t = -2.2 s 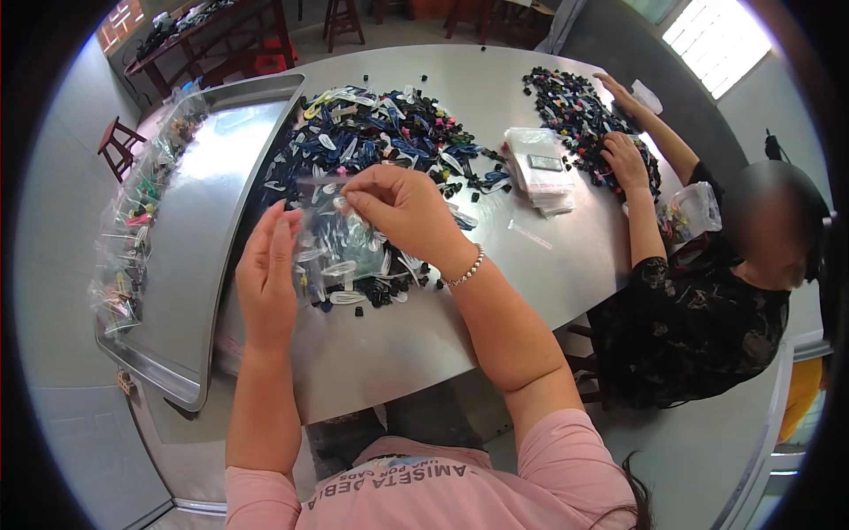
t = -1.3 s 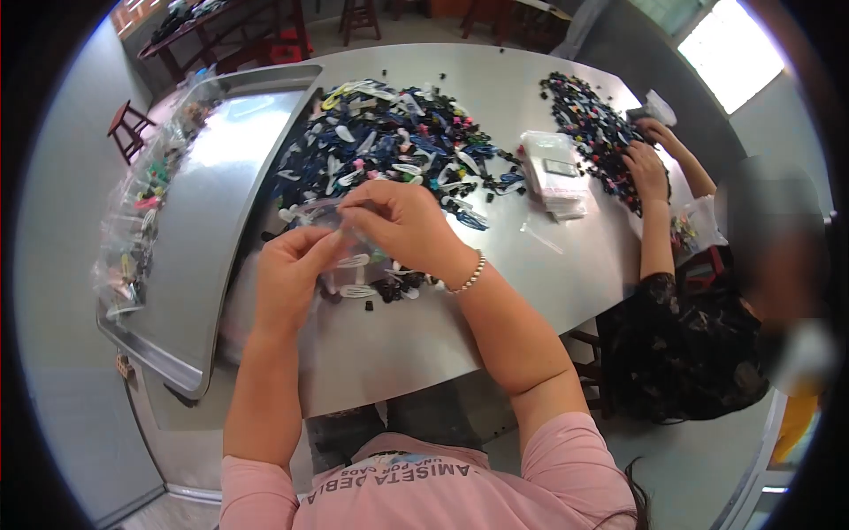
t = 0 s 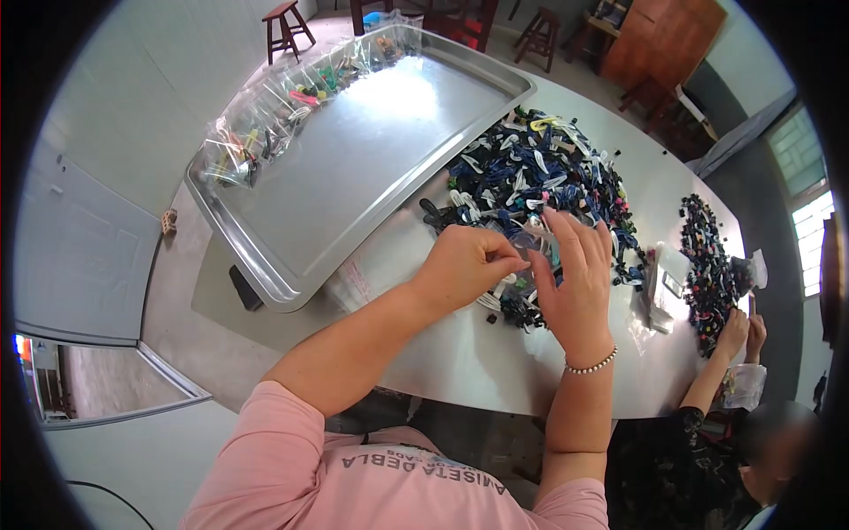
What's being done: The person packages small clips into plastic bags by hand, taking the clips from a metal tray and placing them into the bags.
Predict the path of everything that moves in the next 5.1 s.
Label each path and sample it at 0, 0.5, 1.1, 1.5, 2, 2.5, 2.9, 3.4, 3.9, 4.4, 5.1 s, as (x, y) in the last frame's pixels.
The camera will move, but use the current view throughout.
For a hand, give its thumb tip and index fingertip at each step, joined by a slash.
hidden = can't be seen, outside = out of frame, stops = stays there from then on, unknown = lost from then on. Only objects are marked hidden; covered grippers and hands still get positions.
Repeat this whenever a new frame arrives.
clear plastic zip bag: (531, 249) (531, 258) (530, 272) (512, 272) (504, 283) (504, 298) (508, 290) (528, 268) (525, 253) (511, 238) (510, 228)
yellow snap hair clip: (547, 123) (547, 123) (547, 123) (547, 123) (547, 123) (547, 123) (547, 123) (544, 127) (595, 169) (602, 202) (573, 223)
left hand: (520, 265)/(518, 261) (523, 270)/(517, 266) (517, 269)/(517, 263) (523, 284)/(533, 264) (521, 309)/(540, 275) (514, 331)/(537, 284) (527, 318)/(541, 283) (528, 294)/(531, 264) (527, 272)/(524, 248) (522, 258)/(522, 240) (519, 249)/(516, 236)
right hand: (542, 250)/(546, 219) (550, 254)/(547, 247) (532, 278)/(526, 267) (530, 294)/(523, 279) (523, 309)/(515, 287) (519, 324)/(512, 312) (534, 314)/(529, 302) (552, 139)/(548, 124) (611, 165)/(607, 164) (614, 217)/(614, 197) (572, 228)/(575, 214)

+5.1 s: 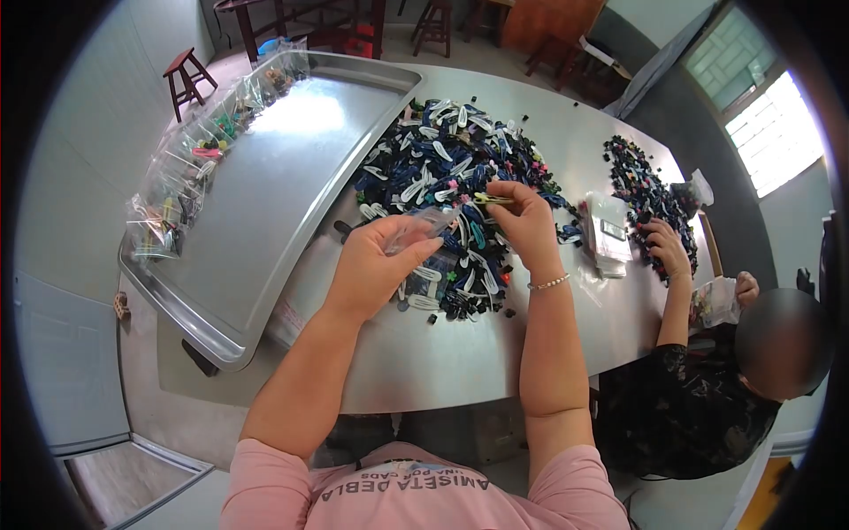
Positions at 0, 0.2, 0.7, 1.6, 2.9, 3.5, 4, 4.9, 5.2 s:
yellow snap hair clip: (492, 200) (486, 201) (508, 205) (523, 195) (558, 190) stops
right hand: (489, 207)/(489, 192) (487, 208)/(486, 186) (502, 209)/(501, 192) (543, 186)/(546, 178) (508, 212)/(509, 195) (521, 190)/(516, 189) (519, 231)/(527, 219) (525, 184)/(509, 190) (533, 179)/(508, 184)

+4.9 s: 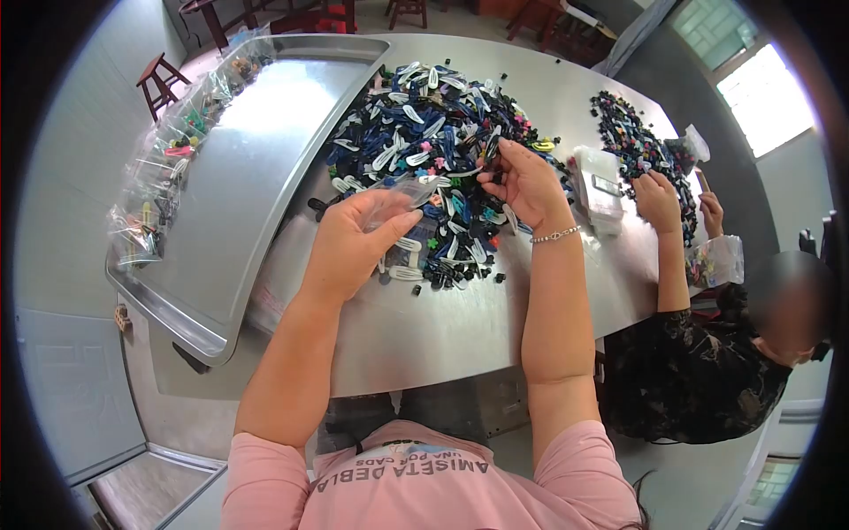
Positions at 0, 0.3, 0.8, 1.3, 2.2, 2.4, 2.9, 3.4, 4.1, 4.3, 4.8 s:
clear plastic zip bag: (399, 200) (401, 201) (400, 200) (400, 201) (398, 200) (403, 203) (413, 209) (411, 208) (370, 171) (377, 173) (385, 180)
dark hair clips with yellow flower: (491, 150) (484, 152) (492, 147) (492, 146) (466, 165) (452, 172) (455, 176) (446, 180) (369, 169) (355, 195) (361, 197)
left hand: (415, 217)/(405, 206) (414, 219)/(407, 206) (414, 218)/(409, 206) (413, 219)/(409, 206) (392, 215)/(378, 185) (399, 217)/(384, 188) (412, 224)/(396, 197) (414, 225)/(395, 197) (382, 191)/(370, 163) (384, 191)/(375, 170) (387, 197)/(374, 177)
right hand: (504, 140)/(488, 147) (512, 134)/(486, 141) (519, 133)/(498, 132) (514, 135)/(489, 136) (493, 134)/(471, 139) (481, 139)/(458, 145) (472, 149)/(458, 145) (468, 154)/(456, 153) (499, 140)/(489, 139) (456, 181)/(456, 173) (461, 198)/(466, 192)

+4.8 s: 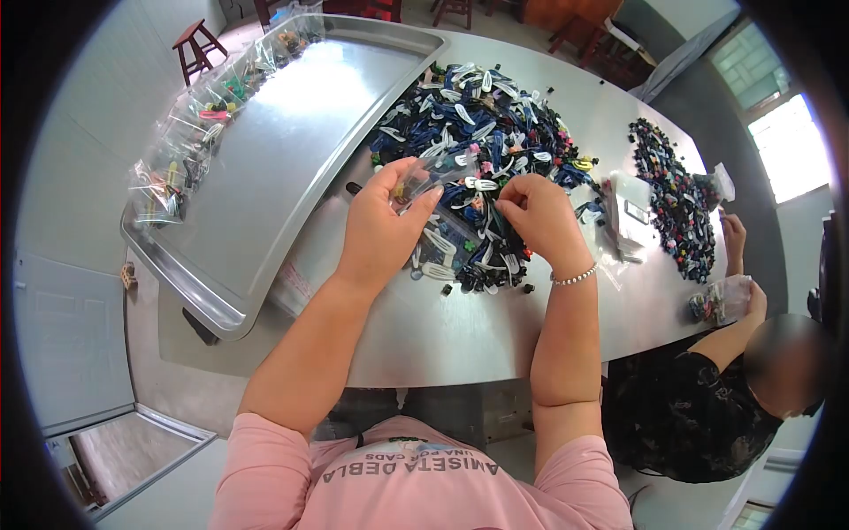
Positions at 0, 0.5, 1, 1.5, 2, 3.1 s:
clear plastic zip bag: (435, 175) (402, 159) (396, 159) (397, 164) (415, 168) (455, 209)
clear plastic zip bag: (444, 248) (436, 239) (454, 223) (465, 218) (483, 189) (481, 199)
dark hair clips with yellow flower: (409, 188) (407, 183) (402, 179) (401, 187) (413, 198) (454, 217)
left hand: (437, 192)/(423, 171) (400, 158)/(419, 156) (387, 148)/(422, 156) (393, 152)/(420, 161) (413, 166)/(435, 171) (469, 227)/(471, 209)
right hand: (503, 204)/(508, 199) (468, 235)/(470, 206) (500, 195)/(500, 187) (512, 194)/(522, 193) (525, 170)/(528, 171) (491, 211)/(476, 187)

